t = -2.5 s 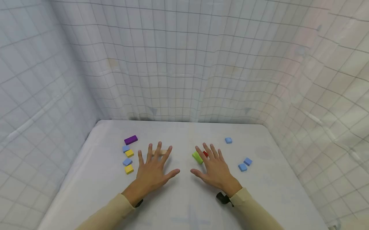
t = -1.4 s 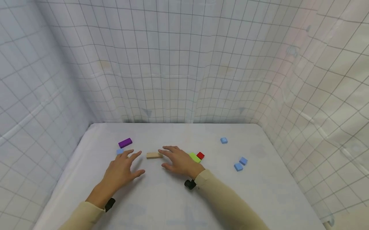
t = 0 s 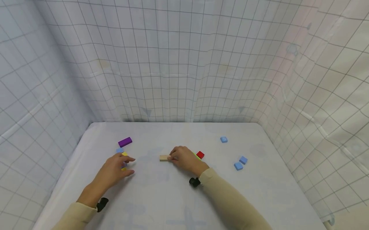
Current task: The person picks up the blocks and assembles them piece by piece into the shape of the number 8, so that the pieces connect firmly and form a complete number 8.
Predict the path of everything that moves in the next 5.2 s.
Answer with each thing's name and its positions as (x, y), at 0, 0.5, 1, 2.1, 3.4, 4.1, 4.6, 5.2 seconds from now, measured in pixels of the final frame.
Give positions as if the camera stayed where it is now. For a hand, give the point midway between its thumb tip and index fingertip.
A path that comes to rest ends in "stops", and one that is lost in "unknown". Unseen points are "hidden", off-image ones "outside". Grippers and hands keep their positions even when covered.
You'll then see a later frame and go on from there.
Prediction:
long natural wood block: (167, 158) (175, 158) (182, 158) (185, 159) stops
small yellow square block: (123, 169) (123, 169) (126, 170) (136, 169) (159, 163) (159, 162) (164, 160) (168, 158)
left hand: (129, 167) (125, 170) (124, 172) (133, 170) (155, 163) (156, 163) (159, 161) (163, 159)
right hand: (163, 160) (172, 161) (179, 161) stops

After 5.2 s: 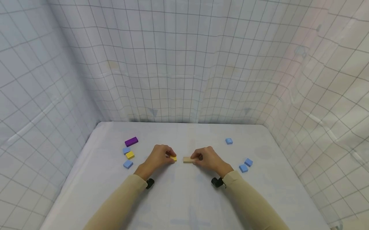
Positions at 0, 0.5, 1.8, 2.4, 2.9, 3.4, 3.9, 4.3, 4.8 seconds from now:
small yellow square block: (174, 158) (177, 157) (181, 156) stops
left hand: (169, 159) (172, 157) (176, 156) (177, 156) (175, 156) (167, 154) (149, 153) (132, 157) (126, 164)

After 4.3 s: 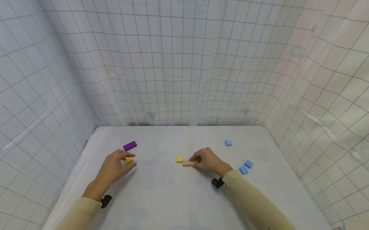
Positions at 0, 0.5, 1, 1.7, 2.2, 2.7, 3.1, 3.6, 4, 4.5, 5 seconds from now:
small light blue square block: (126, 169) (126, 169) (127, 170) (138, 171) (146, 171) (154, 171) (160, 170) (165, 170) (168, 170) (172, 169) (175, 169)
left hand: (130, 161) (125, 169) (125, 171) (133, 172) (142, 174) (149, 174) (154, 173) (159, 172) (162, 171) (165, 171) (170, 171)

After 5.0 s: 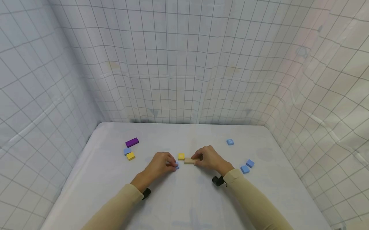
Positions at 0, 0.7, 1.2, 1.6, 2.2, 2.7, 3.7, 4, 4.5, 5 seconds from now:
right hand: (188, 162) (187, 161) (188, 161) (187, 161) (188, 161) (188, 161) (188, 159) (192, 158) (198, 157) (205, 156)

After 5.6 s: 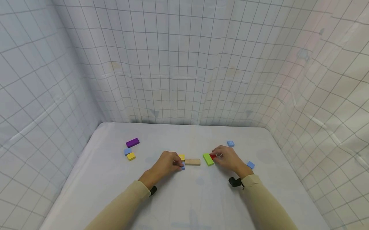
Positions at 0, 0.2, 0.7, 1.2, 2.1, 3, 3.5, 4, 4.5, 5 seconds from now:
lime green rectangular block: (208, 159) (208, 159) (207, 162) (214, 168) (218, 169) stops
small red square block: (213, 156) (213, 156) (213, 156) (213, 156) (212, 156) (206, 156) (204, 157) stops
right hand: (206, 157) (204, 157) (202, 164) (208, 168) (209, 156) (201, 156) (199, 158) stops

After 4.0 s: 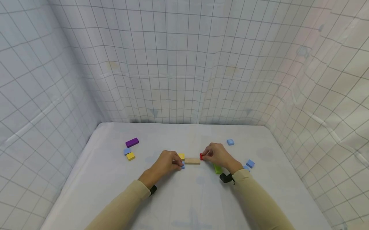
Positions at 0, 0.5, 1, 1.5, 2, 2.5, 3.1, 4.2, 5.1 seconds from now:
small light blue square block: (246, 168) (246, 168) (246, 168) (246, 168) hidden hidden (245, 169) (238, 172) (229, 180)
right hand: (197, 157) (196, 157) (197, 158) (198, 157) (206, 157) (221, 161) (237, 168) (232, 174) (223, 181)

